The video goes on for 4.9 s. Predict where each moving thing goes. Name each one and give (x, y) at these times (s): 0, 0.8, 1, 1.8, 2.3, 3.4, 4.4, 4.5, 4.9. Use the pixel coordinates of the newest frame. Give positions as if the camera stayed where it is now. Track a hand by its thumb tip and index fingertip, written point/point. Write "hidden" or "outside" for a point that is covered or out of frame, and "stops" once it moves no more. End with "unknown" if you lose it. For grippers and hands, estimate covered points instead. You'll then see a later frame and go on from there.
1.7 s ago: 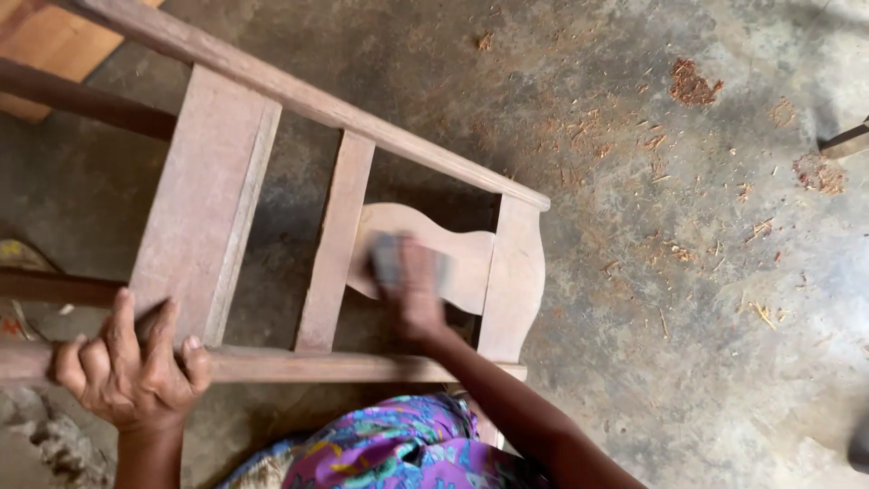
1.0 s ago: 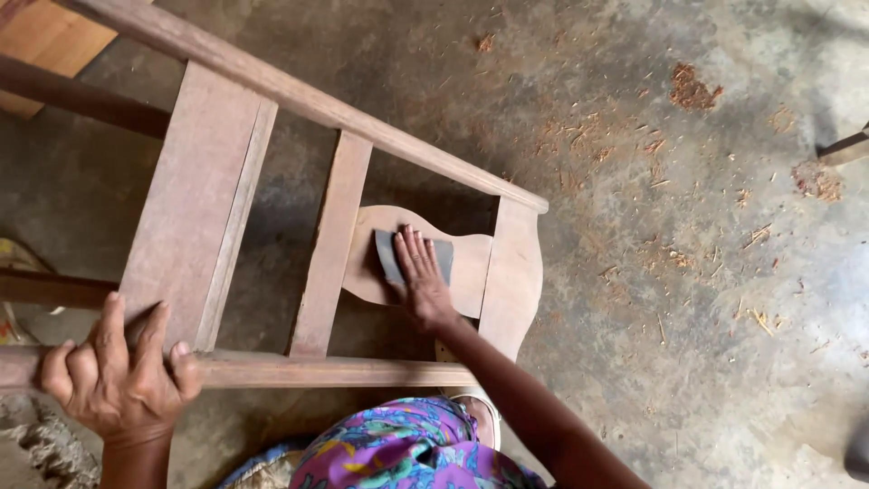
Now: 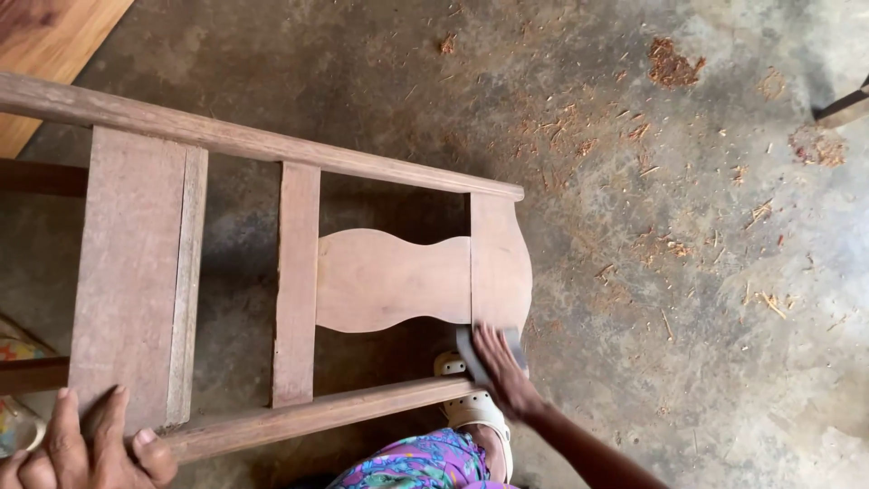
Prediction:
unfinished wooden chair with wavy back splat: (139, 278) (139, 273) (135, 284) (109, 266) (94, 297) outside (133, 339) (122, 323) (144, 289)
folded gray sandpaper: (490, 353) (504, 252) (493, 276) (488, 291) (498, 328) (114, 469) (345, 317) (297, 361) hidden
left hand: (137, 428)/(102, 391) (137, 417)/(100, 388) (130, 424)/(95, 393) (108, 418)/(80, 383) (131, 436)/(73, 409) outside (299, 382)/(308, 333) (262, 385)/(283, 335) unknown
right hand: (472, 361)/(476, 314) (485, 268)/(493, 235) (474, 258)/(485, 221) (467, 328)/(474, 282) (494, 348)/(487, 312) outside/(91, 425) (349, 291)/(348, 300) (310, 291)/(319, 288) (274, 171)/(295, 132)

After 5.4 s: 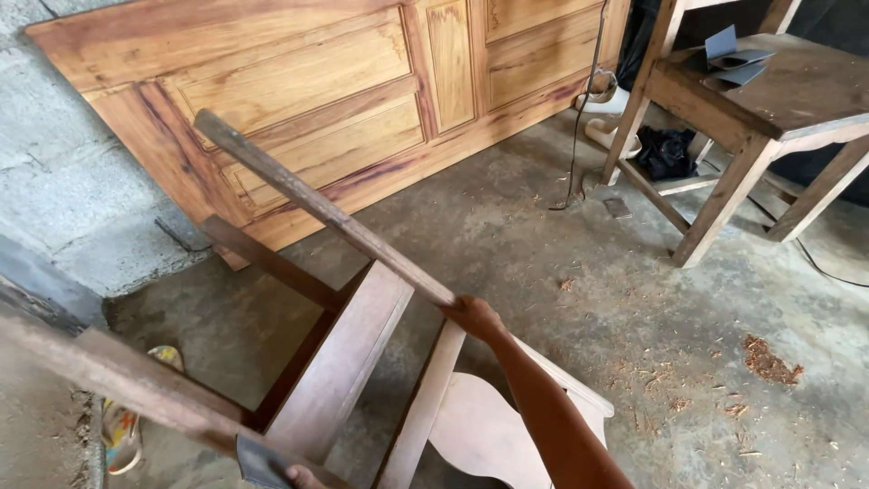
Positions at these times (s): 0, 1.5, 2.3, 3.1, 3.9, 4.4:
unfinished wooden chair with wavy back splat: (342, 364) (449, 317) (558, 393) (585, 381) (590, 376) (577, 364)
folded gray sandpaper: hidden (362, 289) (456, 321) outside (481, 434) (477, 448)
right hand: (442, 312)/(455, 311) (498, 442)/(505, 434) outside (619, 409)/(629, 356) (623, 402)/(637, 360) (609, 391)/(629, 358)

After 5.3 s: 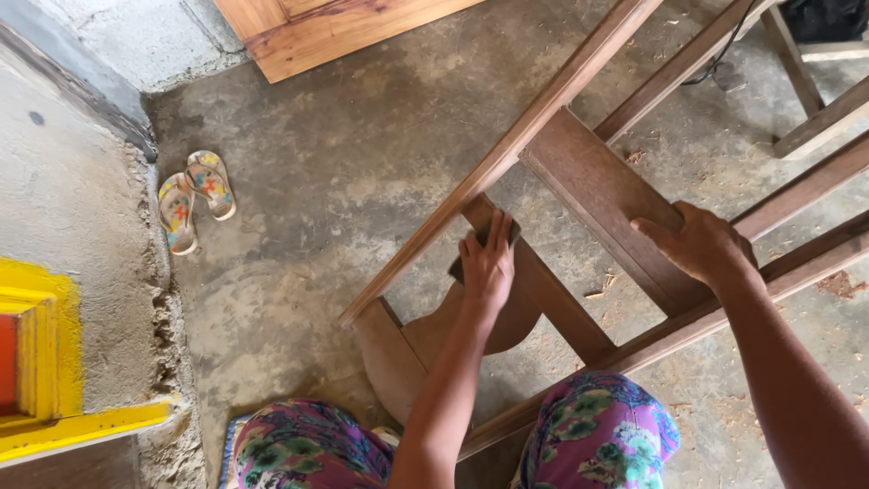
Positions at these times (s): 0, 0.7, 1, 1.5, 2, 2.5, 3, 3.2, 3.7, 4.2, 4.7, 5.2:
folded gray sandpaper: (485, 249) (502, 281) (490, 275) (503, 279) (461, 233) (482, 247) (515, 292) (469, 246) (468, 233) (484, 277) (480, 246) (461, 237)
left hand: (512, 246)/(507, 218) (514, 263)/(513, 233) (504, 255)/(505, 228) (517, 267)/(521, 242) (485, 231)/(489, 205) (504, 243)/(503, 216) (527, 275)/(530, 249) (498, 238)/(491, 211) (495, 230)/(487, 206) (496, 256)/(488, 229) (506, 236)/(494, 211) (478, 231)/(484, 204)

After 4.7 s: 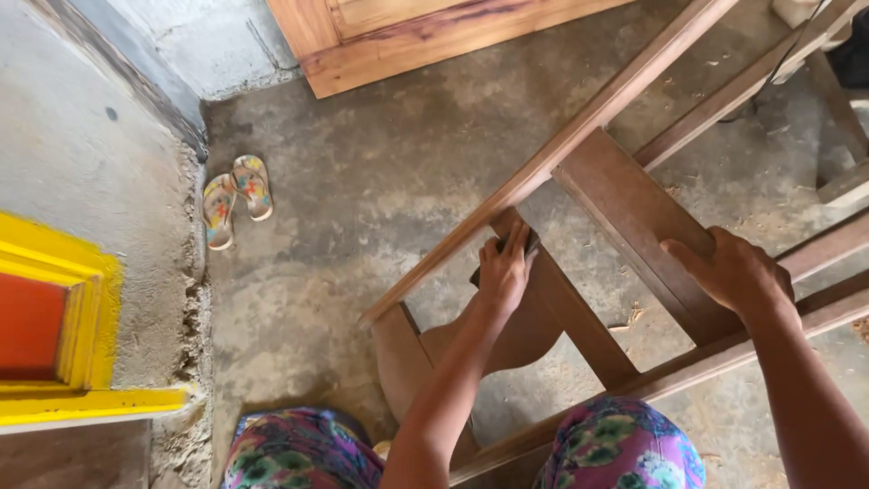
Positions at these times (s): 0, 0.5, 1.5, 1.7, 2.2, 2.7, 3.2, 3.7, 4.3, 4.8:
folded gray sandpaper: (505, 259) (488, 248) (490, 250) (503, 240) (486, 255) (500, 259) (480, 256) (474, 253) (484, 255) (494, 263)
left hand: (532, 252)/(523, 226) (505, 245)/(513, 219) (508, 243)/(517, 218) (515, 239)/(525, 212) (506, 262)/(509, 226) (519, 269)/(524, 231) (491, 260)/(506, 231) (484, 260)/(500, 231) (495, 261)/(508, 228) (508, 258)/(508, 223)

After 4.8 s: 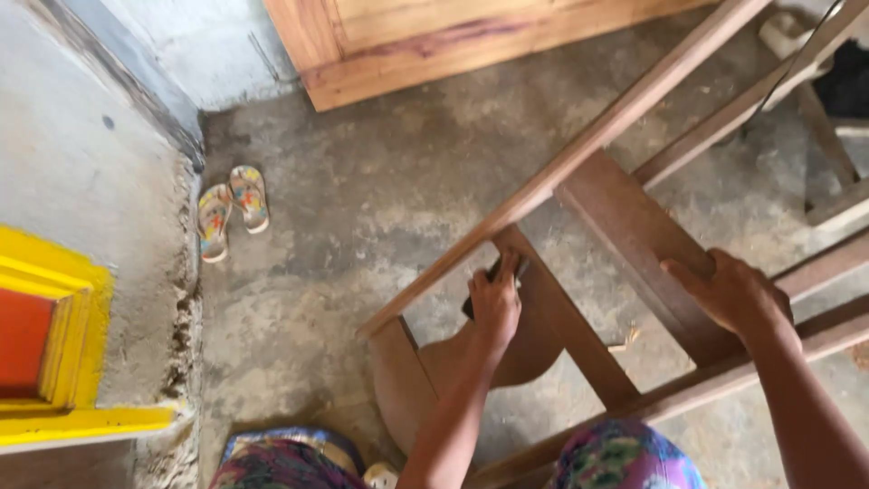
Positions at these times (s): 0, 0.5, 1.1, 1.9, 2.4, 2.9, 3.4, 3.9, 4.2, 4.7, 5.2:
unfinished wooden chair with wavy back splat: (648, 253) (643, 238) (641, 244) (646, 252) (643, 248) (645, 247) (650, 246) (648, 238) (646, 231) (646, 242) (643, 238)
folded gray sandpaper: (494, 287) (486, 259) (488, 257) (495, 272) (499, 279) (497, 262) (507, 281) (492, 264) (492, 262) (502, 287) (490, 267)
left hand: (508, 282)/(509, 247) (502, 263)/(504, 232) (506, 255)/(507, 225) (509, 264)/(517, 240) (513, 261)/(519, 236) (514, 264)/(525, 239) (519, 273)/(522, 242) (518, 268)/(506, 232) (516, 263)/(500, 231) (515, 270)/(510, 243) (509, 262)/(499, 232)
right hand: (668, 266)/(708, 263) (665, 259)/(705, 259) (659, 259)/(699, 259) (665, 259)/(701, 257) (665, 259)/(701, 259) (665, 260)/(704, 256) (669, 258)/(707, 255) (667, 257)/(710, 248) (667, 253)/(709, 243) (666, 250)/(704, 245) (663, 255)/(702, 253)

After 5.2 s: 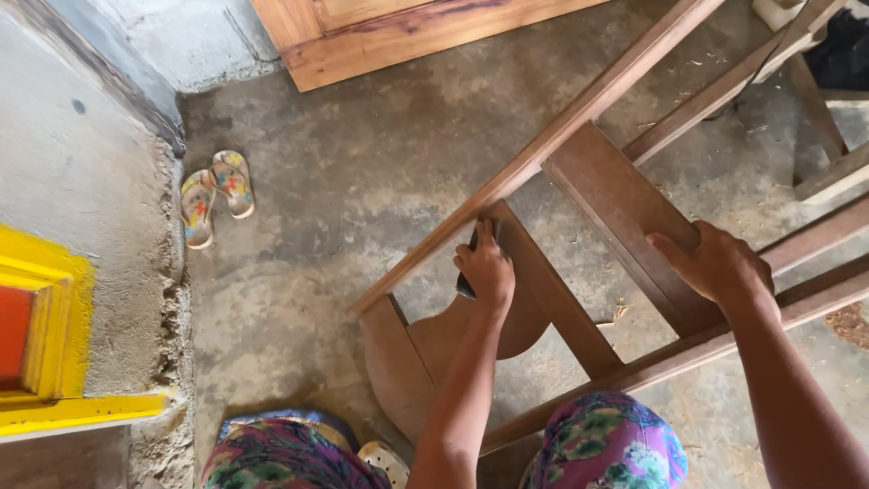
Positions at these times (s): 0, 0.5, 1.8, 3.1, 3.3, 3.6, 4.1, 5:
unfinished wooden chair with wavy back splat: (630, 225) (629, 220) (648, 243) (645, 235) stops
folded gray sandpaper: (478, 259) (480, 260) (512, 285) (495, 260) (524, 323) (491, 259) (491, 270) (519, 325)
left hand: (497, 254)/(487, 224) (504, 265)/(495, 231) (520, 271)/(521, 239) (514, 259)/(515, 230) (535, 307)/(538, 279) (513, 263)/(512, 235) (510, 268)/(501, 238) (527, 307)/(530, 278)
right hand: (650, 243)/(690, 239) (648, 239)/(688, 236) (638, 209)/(669, 209) (627, 219)/(671, 208) (629, 212)/(675, 208) stops

